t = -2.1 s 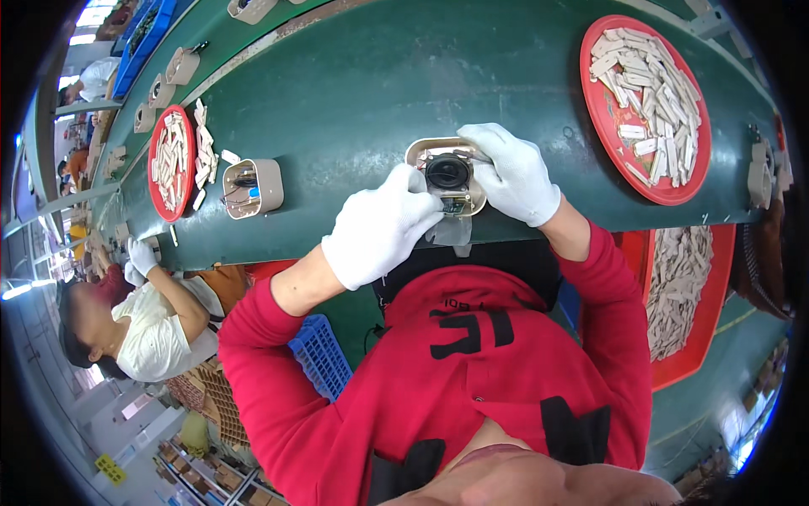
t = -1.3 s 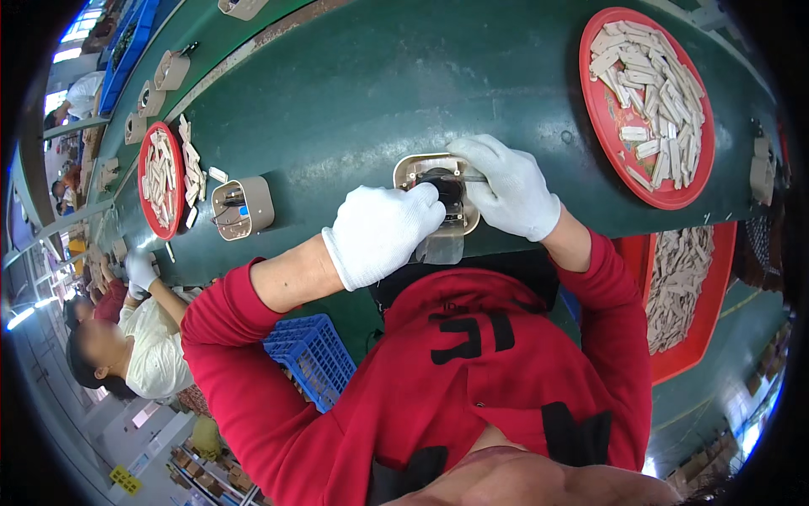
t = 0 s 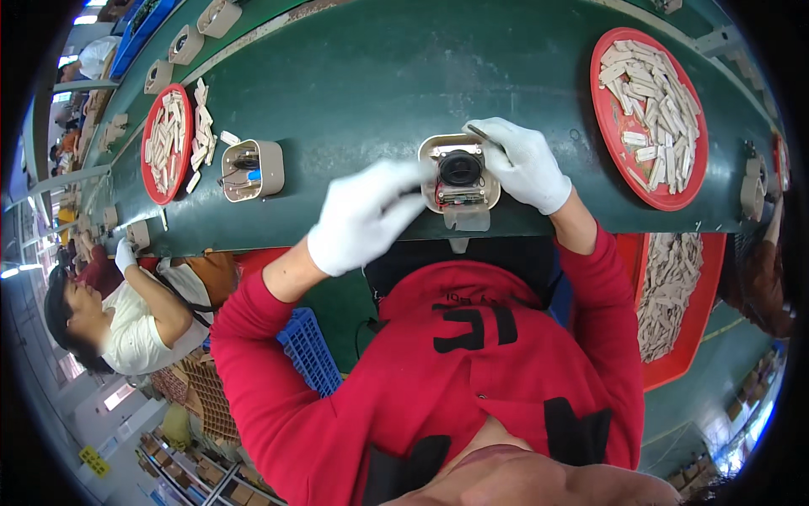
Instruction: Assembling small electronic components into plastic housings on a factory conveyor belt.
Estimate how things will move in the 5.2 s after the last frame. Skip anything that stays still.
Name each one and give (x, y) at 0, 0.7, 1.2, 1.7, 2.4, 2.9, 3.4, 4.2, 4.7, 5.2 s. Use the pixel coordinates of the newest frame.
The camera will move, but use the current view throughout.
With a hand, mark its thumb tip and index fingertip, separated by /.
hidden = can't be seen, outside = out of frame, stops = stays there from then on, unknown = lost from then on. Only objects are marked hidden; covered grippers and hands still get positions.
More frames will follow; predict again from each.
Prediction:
beige speaker housing: (459, 173) (467, 176) (470, 177) (483, 175) (464, 172) (473, 158) (492, 159) (471, 153) (480, 157) (484, 60)
thin screwdriver: (485, 137) (491, 137) (491, 140) (523, 149) (506, 132) (605, 110) (659, 103) (474, 182) (534, 177) (601, 174)
left hand: (416, 203)/(427, 174) (448, 214)/(450, 183) (441, 222)/(430, 207) (472, 226)/(451, 205) (468, 213)/(447, 195) (464, 205)/(447, 195) (474, 209)/(454, 195) (469, 208)/(472, 191) (468, 207)/(480, 195) (486, 100)/(502, 84)
right hand: (486, 144)/(469, 126) (490, 144)/(472, 129) (492, 144)/(473, 130) (492, 144)/(481, 172) (481, 125)/(465, 157) (612, 96)/(621, 101) (648, 98)/(648, 99) (483, 188)/(484, 178) (511, 215)/(504, 200) (580, 153)/(566, 131)

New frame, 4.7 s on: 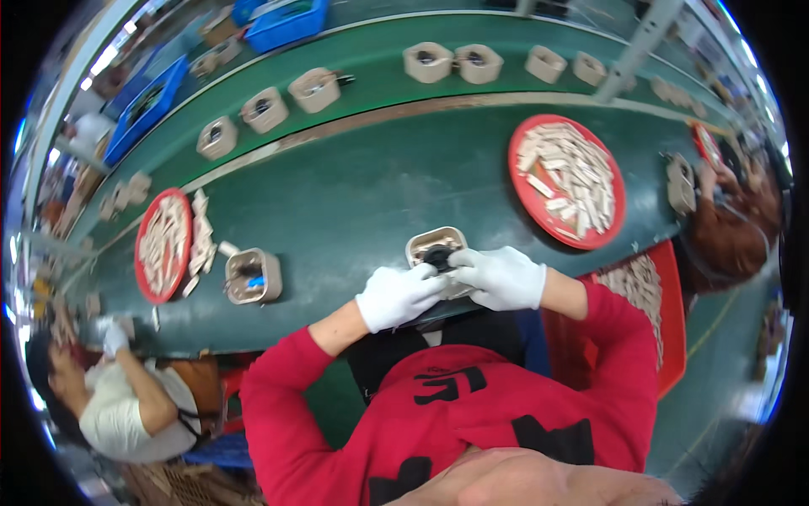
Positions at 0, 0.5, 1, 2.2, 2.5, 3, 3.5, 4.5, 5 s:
beige speaker housing: (437, 257) (430, 178) (342, 83) (435, 66) stops
beige housing with blue battery: (315, 90) (315, 90) (315, 90) (315, 90) (315, 90) (425, 257) (435, 252) (446, 247) (446, 247)
beige housing with blue battery: (253, 276) (253, 276) (253, 276) (267, 262) (290, 226) stops
thin screwdriver: (481, 256) (529, 236) (521, 246) (518, 211) (504, 207) (521, 227) (506, 217) (482, 202) (476, 223)
left hand: (436, 294)/(443, 282) (435, 208)/(446, 193) (369, 84)/(359, 72) (262, 264)/(233, 257) (269, 223)/(265, 200) (410, 233)/(427, 223) (380, 254)/(382, 218) (394, 289)/(373, 259) (360, 297)/(355, 292)
right hand: (470, 290)/(462, 280) (509, 226)/(497, 215) (498, 241)/(491, 238) (500, 213)/(496, 218) (484, 214)/(478, 212) (492, 235)/(482, 224) (469, 272)/(454, 266) (489, 201)/(490, 193) (399, 157)/(397, 146)

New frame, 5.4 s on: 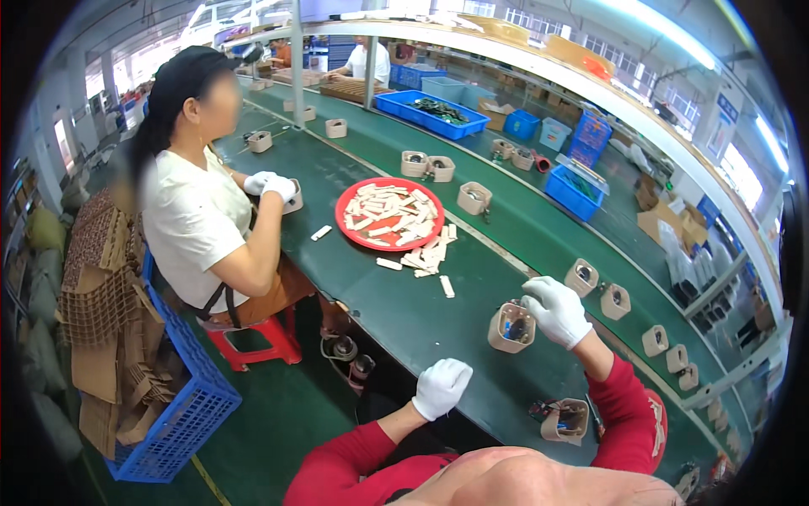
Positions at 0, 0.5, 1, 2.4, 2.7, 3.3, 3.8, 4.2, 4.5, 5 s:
black battery pack: hidden hidden hidden (311, 156) (317, 161) (279, 117) (271, 122) (272, 129) (264, 142) (211, 91)
left hand: (470, 374)/(468, 374) (471, 367)/(465, 371) (375, 196)/(369, 191) (310, 150)/(307, 147) (313, 155)/(316, 154) (285, 117)/(283, 117) (260, 128)/(256, 116) (269, 129)/(260, 118) (266, 147)/(263, 126) (138, 80)/(128, 50)
right hand: (527, 302)/(526, 289) (462, 291)/(461, 282) (417, 292)/(417, 290) (306, 183)/(316, 146) (312, 181)/(321, 142) (283, 147)/(287, 98) (303, 113)/(283, 100) (293, 126)/(272, 113) (269, 134)/(268, 117) (209, 84)/(216, 75)

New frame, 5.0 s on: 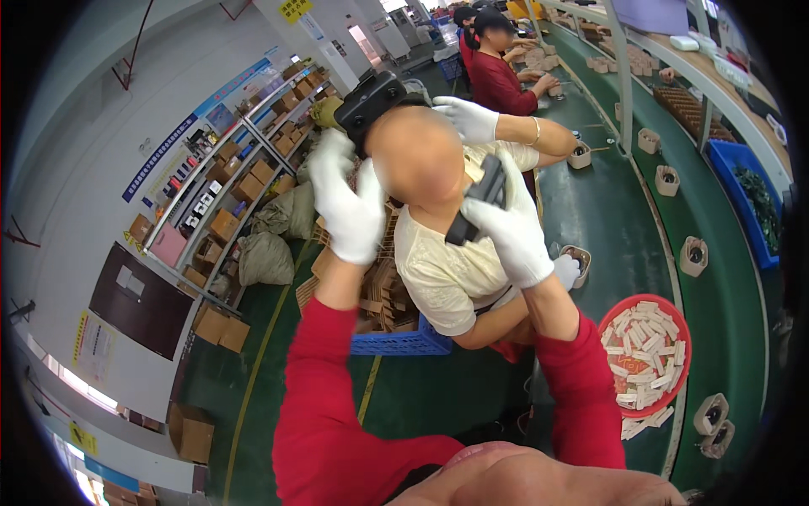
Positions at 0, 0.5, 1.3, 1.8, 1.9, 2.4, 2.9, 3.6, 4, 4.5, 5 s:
beige speaker housing: (718, 439) (718, 439) (718, 439) (718, 439) (718, 439) (718, 439) (718, 439) (718, 439) (718, 439) hidden outside
black battery pack: (478, 200) (402, 123) (391, 107) (381, 108) (383, 109) (397, 106) hidden hidden hidden hidden hidden
left hand: (375, 167)/(343, 133) (351, 131)/(336, 101) (378, 149)/(356, 99) (380, 136)/(355, 98) (382, 137)/(357, 99) (393, 134)/(364, 96) (562, 410)/(581, 388) outside/(594, 502) outside unknown
right hand: (468, 208)/(493, 154) (386, 119)/(429, 91) (381, 102)/(419, 83) (399, 101)/(405, 80) (407, 104)/(404, 66) (435, 114)/(409, 61) (668, 285)/(671, 226) unknown

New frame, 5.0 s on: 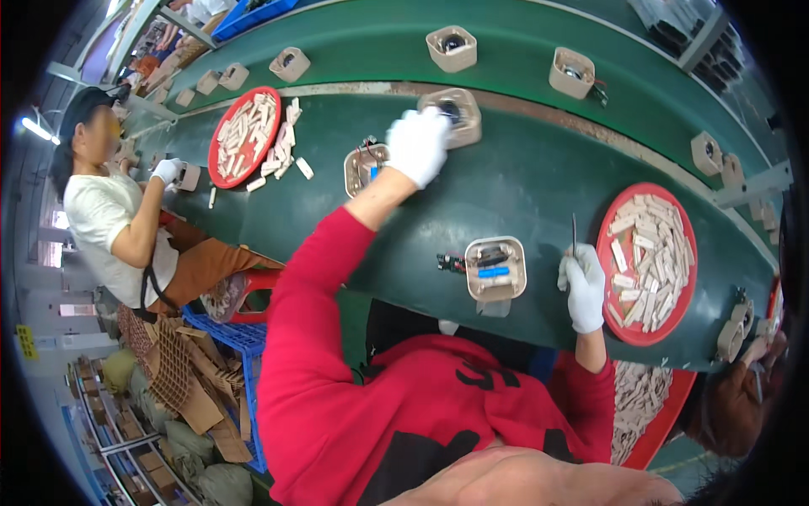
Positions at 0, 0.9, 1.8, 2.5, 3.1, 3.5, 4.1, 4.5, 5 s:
beige speaker housing: (450, 118) (369, 143) stops
thin screwdriver: (574, 243) (530, 255) (521, 256) (516, 255) (510, 258) (518, 262) (519, 251) (516, 250) (527, 252)
left hand: (438, 134)/(440, 130) (461, 262)/(464, 226) (452, 268)/(458, 250) (470, 292)/(467, 277) (462, 296)/(468, 292) (470, 290)/(474, 289) (455, 298)/(478, 259) (456, 296)/(456, 281) (480, 302)/(468, 282)
right hand: (569, 259)/(565, 254) (522, 260)/(521, 241) (521, 261)/(518, 241) (514, 268)/(512, 242) (513, 271)/(511, 245) (514, 269)/(512, 243) (521, 262)/(515, 237) (522, 259)/(517, 239) (503, 252)/(501, 266)

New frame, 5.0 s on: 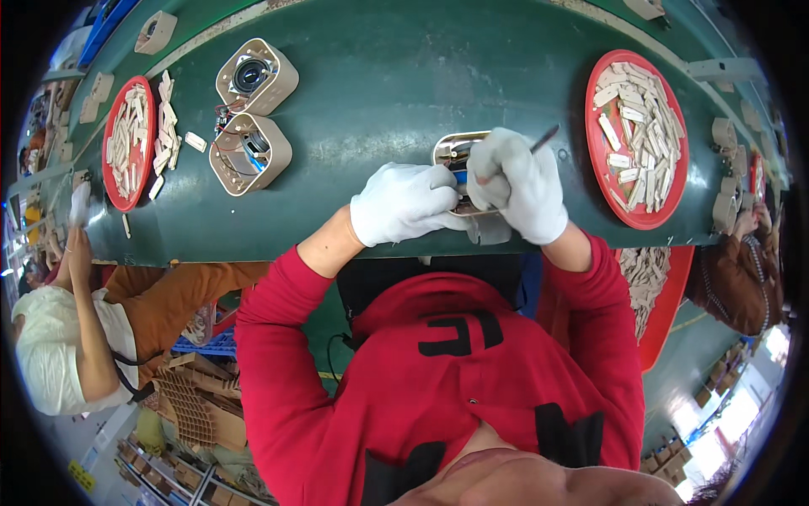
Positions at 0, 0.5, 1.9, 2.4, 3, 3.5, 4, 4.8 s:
beige housing with blue battery: (469, 172) (486, 185) (480, 169) (476, 163) (489, 161) (489, 160) outside outside
beige speaker housing: (155, 32) (155, 32) (155, 32) (155, 32) (155, 32) (155, 32) (155, 32) outside
thin screwdriver: (525, 154) hidden (496, 185) hidden hidden hidden (559, 200) (588, 182)
left hand: (463, 223)/(441, 203) (456, 214)/(437, 200) (479, 210)/(457, 189) (480, 211)/(483, 176) (487, 206)/(498, 197) (473, 194)/(491, 178) outside (495, 16)/(493, 9)
right hand: (483, 157)/(482, 175) (453, 156)/(443, 159) (508, 194)/(493, 183) (509, 186)/(499, 177) (523, 175)/(509, 169) (520, 210)/(523, 198) (536, 186)/(531, 179) (556, 166)/(545, 159)

